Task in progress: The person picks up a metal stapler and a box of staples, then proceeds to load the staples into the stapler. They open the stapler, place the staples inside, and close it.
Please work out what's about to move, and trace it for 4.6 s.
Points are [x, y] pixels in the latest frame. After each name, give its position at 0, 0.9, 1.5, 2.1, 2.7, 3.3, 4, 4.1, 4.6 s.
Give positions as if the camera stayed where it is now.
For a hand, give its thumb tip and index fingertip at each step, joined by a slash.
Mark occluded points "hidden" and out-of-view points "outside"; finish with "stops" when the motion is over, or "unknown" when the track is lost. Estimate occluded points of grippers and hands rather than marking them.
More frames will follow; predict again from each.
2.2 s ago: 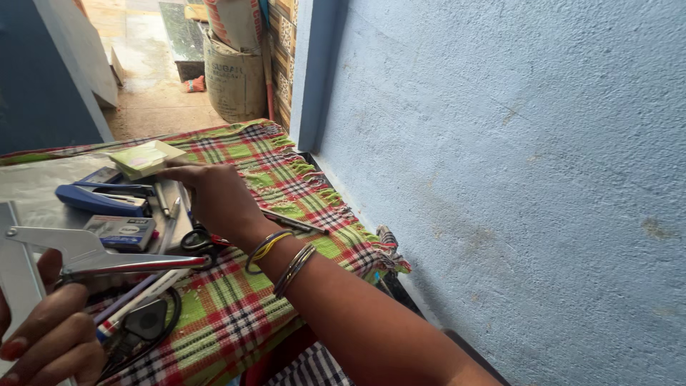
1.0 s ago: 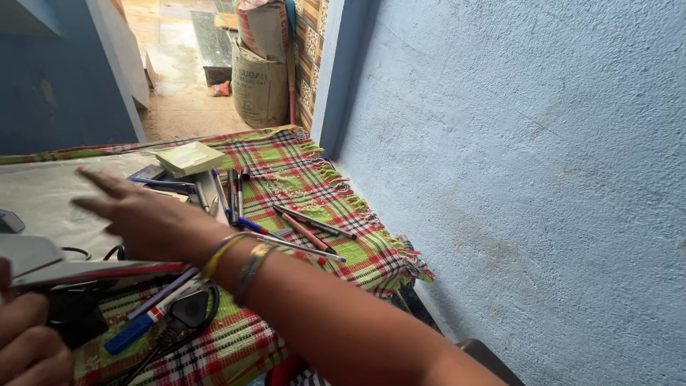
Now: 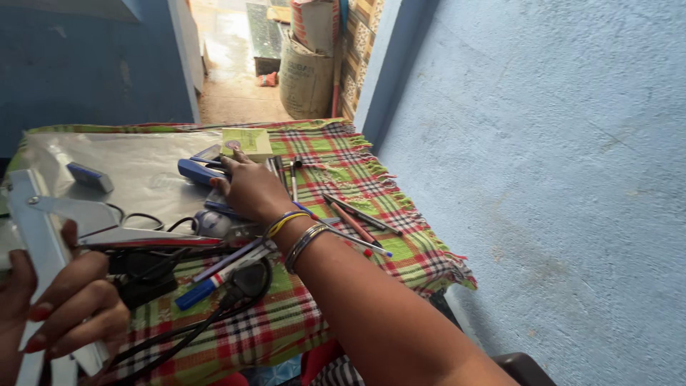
silver metal plier stapler: [51, 247] outside outside outside outside outside [68, 266] [101, 262] [159, 292]
small blue staple box: [90, 177] [87, 171] [87, 194] stops
left hand: [23, 253]/[88, 224] outside outside outside outside outside [31, 251]/[91, 230] [67, 247]/[120, 233] [137, 267]/[177, 261]
right hand: [212, 180]/[221, 155] [78, 226]/[47, 190] [105, 216]/[98, 219] [122, 220]/[120, 224] [100, 234]/[117, 216] [99, 198]/[121, 193] [177, 157]/[182, 160] [220, 159]/[221, 161] [326, 235]/[318, 229]

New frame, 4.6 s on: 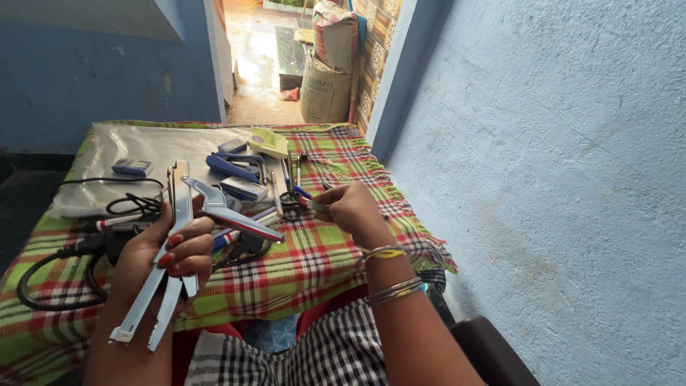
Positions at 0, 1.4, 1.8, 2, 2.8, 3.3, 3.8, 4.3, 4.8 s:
silver metal plier stapler: [180, 223] [263, 291] [270, 292] [274, 303] [296, 312] stops
strip of staples: [317, 207] [324, 209] [332, 207] [325, 222] hidden hidden hidden hidden hidden
left hand: [166, 202]/[195, 201] [279, 254]/[298, 262] [293, 255]/[302, 268] [302, 256]/[305, 274] [316, 267]/[324, 272] [318, 267]/[325, 275] [317, 271]/[326, 272] stops
right hand: [317, 205]/[311, 201] [334, 207]/[332, 197] [338, 206]/[335, 195] [331, 221]/[326, 214] [330, 234]/[324, 229] [335, 240]/[327, 232] [330, 231]/[323, 228] stops

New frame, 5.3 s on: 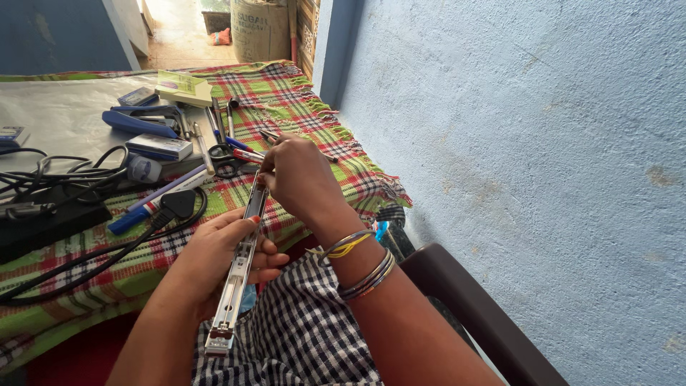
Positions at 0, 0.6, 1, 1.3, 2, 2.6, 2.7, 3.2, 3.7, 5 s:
silver metal plier stapler: [240, 265] [240, 268] [239, 267] [237, 268] [235, 270] [235, 270] [235, 270] [235, 274] [231, 272] [226, 266]
left hand: [251, 214]/[267, 215] [252, 215]/[266, 217] [250, 216]/[265, 218] [251, 216]/[265, 217] [249, 217]/[263, 216] [250, 217]/[264, 212] [249, 218]/[264, 214] [253, 219]/[265, 219] [248, 218]/[262, 218] [247, 221]/[258, 233]
right hand: [260, 177]/[263, 170] [271, 171]/[264, 174] [266, 171]/[261, 171] [263, 175]/[263, 174] [261, 181]/[251, 176] [268, 178]/[256, 174] [265, 171]/[257, 170] [260, 171]/[259, 176] [262, 181]/[258, 183] [261, 182]/[255, 183]

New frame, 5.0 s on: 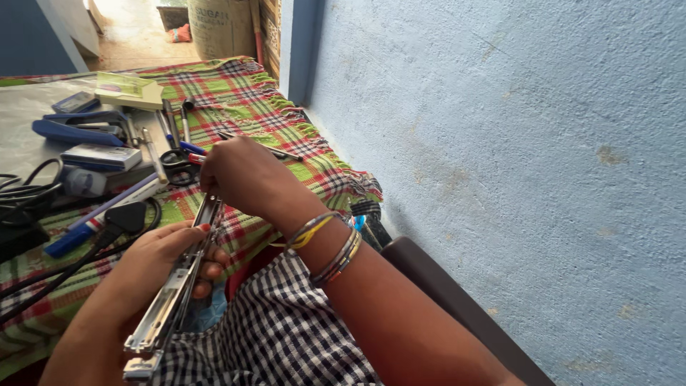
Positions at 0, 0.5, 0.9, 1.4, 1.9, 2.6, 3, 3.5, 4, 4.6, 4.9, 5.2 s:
silver metal plier stapler: [180, 277] [191, 274] [183, 275] [176, 277] [178, 277] [182, 274] [182, 274] [175, 269] [171, 257] [120, 212] [94, 216] [100, 204]
strip of staples: hidden hidden hidden hidden hidden hidden [245, 143] [215, 167] hidden hidden hidden hidden
left hand: [200, 227]/[215, 238] [208, 227]/[222, 237] [205, 224]/[217, 239] [197, 224]/[209, 236] [197, 225]/[210, 235] [200, 224]/[213, 236] [198, 225]/[212, 234] [163, 197]/[220, 219] [180, 200]/[206, 201] [95, 173]/[108, 176] [54, 188]/[48, 164] [92, 183]/[16, 156]
right hand: [211, 185]/[204, 187] [214, 169]/[213, 178] [218, 174]/[220, 180] [220, 186]/[219, 187] [214, 173]/[211, 167] [223, 173]/[221, 141] [240, 157]/[241, 141] [216, 172]/[218, 158] [234, 138]/[224, 129] [229, 192]/[212, 188] [202, 203]/[191, 197] [216, 167]/[205, 158]

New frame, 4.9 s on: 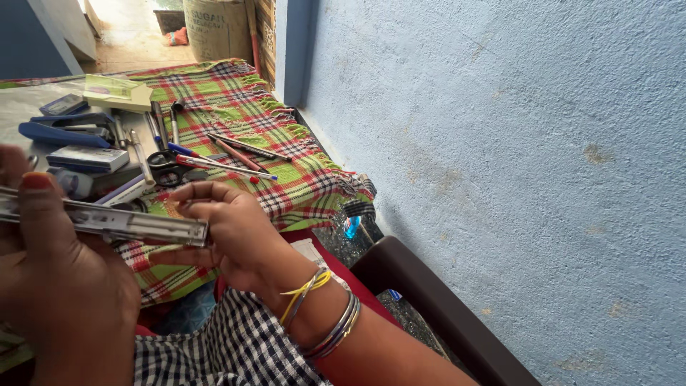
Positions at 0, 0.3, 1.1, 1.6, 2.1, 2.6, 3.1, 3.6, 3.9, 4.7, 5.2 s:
silver metal plier stapler: [75, 217] [83, 205] [65, 205] [84, 227] [96, 209] [142, 192] [189, 190] [171, 243] [151, 243] [178, 258] [179, 259]
left hand: [34, 189]/[29, 166] [73, 185]/outside [27, 186]/outside [147, 193]/[43, 142] [160, 205]/[159, 171] [98, 200]/[103, 144] [167, 202]/[176, 166] [141, 194]/[164, 202] [126, 197]/[148, 209] [162, 203]/[165, 209] [169, 200]/[167, 212]
right hand: [187, 204]/[175, 199] [200, 169]/[190, 161] [168, 131]/[168, 135] [183, 116]/[180, 110] [174, 78]/[175, 65] [150, 75]/[136, 66] [141, 91]/[129, 88] [134, 113]/[127, 108] [140, 159]/[122, 153] [152, 178]/[143, 172] [152, 172]/[147, 168]

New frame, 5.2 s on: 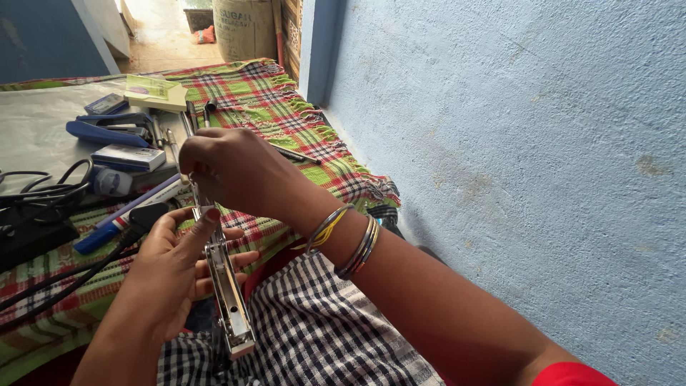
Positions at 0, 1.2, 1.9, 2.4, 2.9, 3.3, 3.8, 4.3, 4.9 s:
silver metal plier stapler: [218, 261] [224, 264] [215, 267] [217, 268] [223, 270] stops
left hand: [211, 203]/[205, 213] [217, 210]/[214, 217] [210, 208]/[208, 213] [214, 211]/[216, 216] [220, 212]/[225, 226] [221, 213]/[227, 228] [222, 213]/[232, 227] [223, 216]/[231, 228] [221, 213]/[226, 227]
right hand: [196, 175]/[191, 170] [203, 177]/[204, 173] [199, 173]/[208, 159] [204, 179]/[207, 168] [221, 181]/[220, 189] [218, 188]/[214, 185] [214, 175]/[212, 159] [216, 186]/[214, 171] [217, 193]/[222, 182]

